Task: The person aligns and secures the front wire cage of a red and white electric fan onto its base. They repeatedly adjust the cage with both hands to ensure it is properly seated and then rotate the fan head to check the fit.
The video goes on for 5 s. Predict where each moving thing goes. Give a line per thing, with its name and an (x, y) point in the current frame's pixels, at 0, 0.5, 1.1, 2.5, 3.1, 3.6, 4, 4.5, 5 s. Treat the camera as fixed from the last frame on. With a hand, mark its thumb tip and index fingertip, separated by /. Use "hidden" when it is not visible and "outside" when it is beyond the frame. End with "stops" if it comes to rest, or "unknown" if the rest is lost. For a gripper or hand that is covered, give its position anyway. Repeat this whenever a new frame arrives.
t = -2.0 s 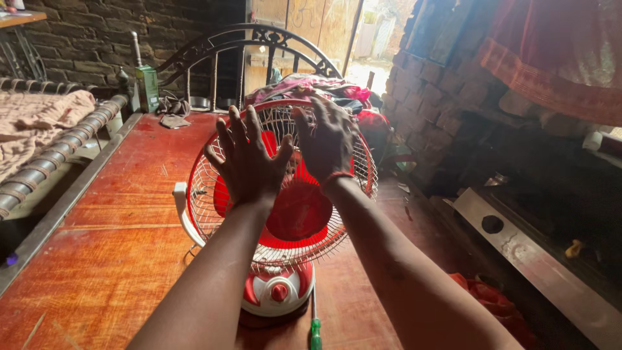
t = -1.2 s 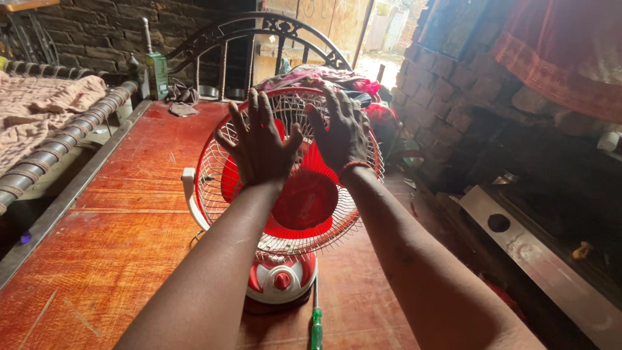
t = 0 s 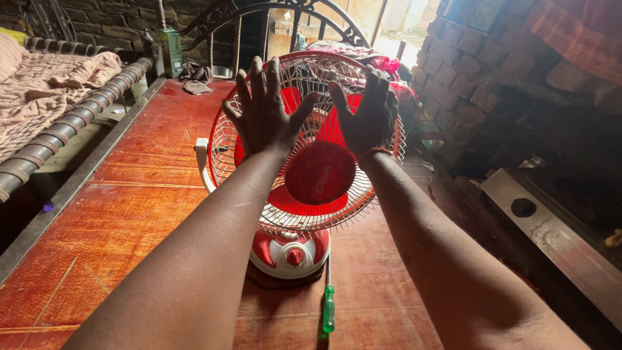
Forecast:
left hand: (320, 98)/(268, 58) (319, 102)/(265, 56) (324, 123)/(264, 59) (315, 137)/(269, 67) (309, 133)/(270, 74) (310, 134)/(269, 70) (310, 136)/(279, 69) (311, 137)/(280, 71) (314, 134)/(283, 72)
right hand: (331, 86)/(370, 64) (336, 93)/(373, 73) (337, 96)/(372, 77) (339, 94)/(379, 74) (334, 96)/(380, 74) (334, 100)/(378, 75) (331, 101)/(361, 71) (307, 94)/(340, 51) (310, 95)/(344, 56)

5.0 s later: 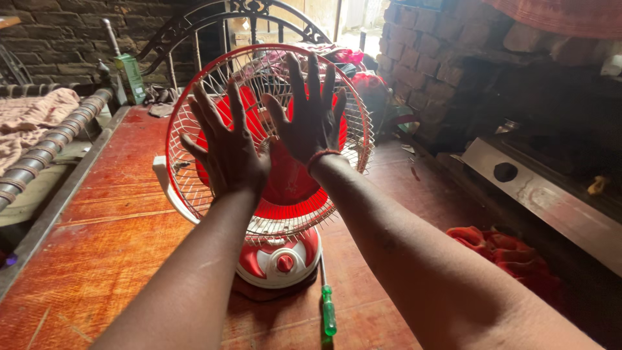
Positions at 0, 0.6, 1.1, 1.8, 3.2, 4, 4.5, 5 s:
left hand: (276, 140)/(228, 80) (275, 141)/(232, 87) (282, 132)/(236, 89) (284, 135)/(239, 88) (268, 119)/(217, 86) (256, 113)/(172, 91) (260, 115)/(182, 91) (258, 119)/(180, 99)
right hand: (265, 101)/(294, 56) (271, 120)/(293, 74) (271, 125)/(293, 81) (274, 126)/(296, 82) (294, 114)/(317, 82) (313, 92)/(342, 67) (313, 95)/(339, 71) (289, 129)/(329, 93)

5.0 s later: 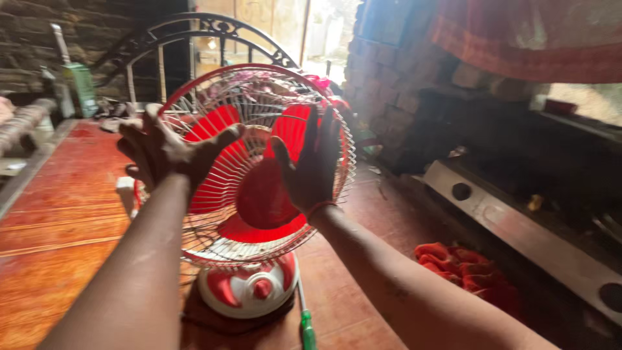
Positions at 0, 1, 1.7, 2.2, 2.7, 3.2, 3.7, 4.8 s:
left hand: (238, 130)/(145, 105) (247, 144)/(148, 117) (248, 151)/(151, 119) (249, 151)/(148, 118) (235, 142)/(151, 114) (240, 141)/(149, 115) (247, 141)/(147, 110) (241, 136)/(150, 108)
right hand: (272, 141)/(316, 105) (272, 133)/(310, 96) (242, 128)/(262, 90) (241, 127)/(259, 90) (211, 127)/(199, 94) (217, 120)/(218, 83) (259, 88)/(275, 63) (284, 106)/(294, 77)

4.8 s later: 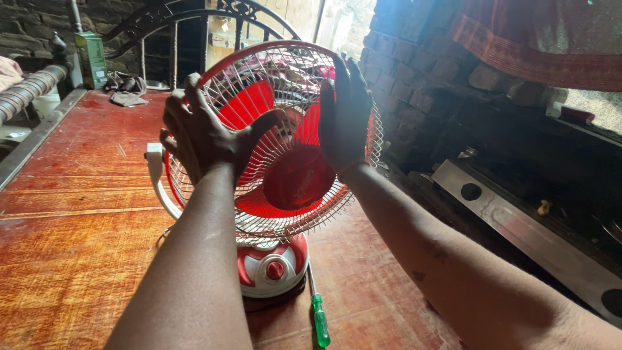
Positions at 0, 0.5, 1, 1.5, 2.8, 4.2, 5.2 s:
left hand: (279, 113)/(189, 76) (267, 119)/(188, 79) (210, 71)/(201, 85) (204, 75)/(205, 83) (205, 76)/(204, 71) (197, 69)/(192, 73) (201, 73)/(200, 76)
right hand: (325, 86)/(337, 57) (319, 77)/(335, 57) (295, 39)/(294, 36) (298, 42)/(295, 41) (307, 46)/(306, 30) (302, 42)/(297, 32) (299, 38)/(298, 38)

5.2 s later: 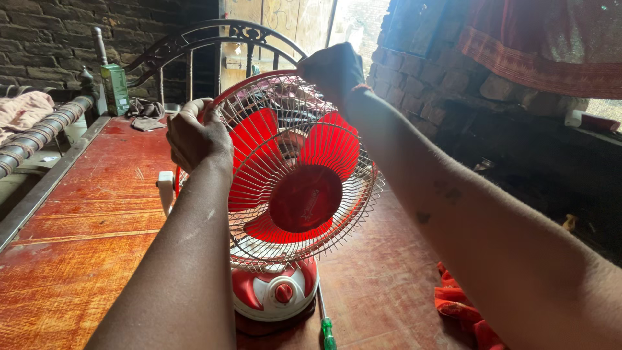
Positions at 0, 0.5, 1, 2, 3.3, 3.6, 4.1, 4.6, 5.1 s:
left hand: (210, 105)/(209, 107) (211, 105)/(210, 107) (184, 138)/(187, 141) (181, 140)/(186, 156) (310, 173)/(237, 124) (289, 183)/(225, 118) (264, 176)/(201, 133) (240, 171)/(164, 156) (232, 167)/(205, 186)
right hand: (302, 68)/(302, 67) (309, 71)/(308, 68) (362, 98)/(352, 85) (370, 122)/(375, 120) (333, 99)/(345, 87) (324, 101)/(348, 92) (313, 91)/(346, 98) (310, 88)/(342, 109) (304, 88)/(341, 110)

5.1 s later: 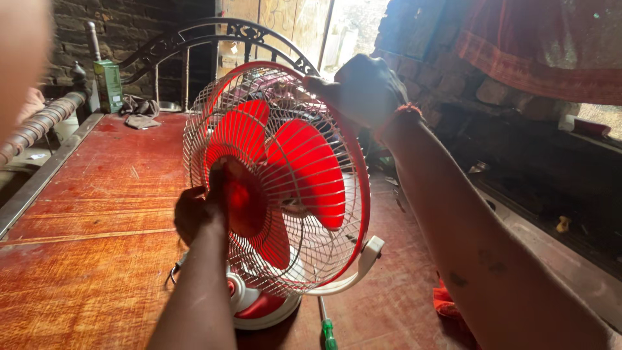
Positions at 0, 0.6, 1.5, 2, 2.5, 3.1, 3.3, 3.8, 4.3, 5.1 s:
red and white table fan with wire cage: (277, 192) (276, 198) (270, 194) (268, 189) (269, 184) (278, 182) (278, 184) (270, 188) (260, 185) (268, 188)
left hand: (229, 166)/(200, 185) (259, 183)/(207, 200) (240, 172)/(208, 178) (199, 149)/(190, 166) (260, 101)/(223, 103) (312, 133)/(237, 94) (301, 136)/(234, 94) (287, 142)/(225, 96) unknown
right hand: (306, 83)/(344, 107) (314, 87)/(306, 90) (309, 90)/(306, 89) (283, 92)/(312, 88) (314, 98)/(318, 99) (324, 130)/(314, 127) (319, 126)/(306, 129) (308, 126)/(310, 132) (297, 132)/(306, 142) (309, 147)/(315, 152)

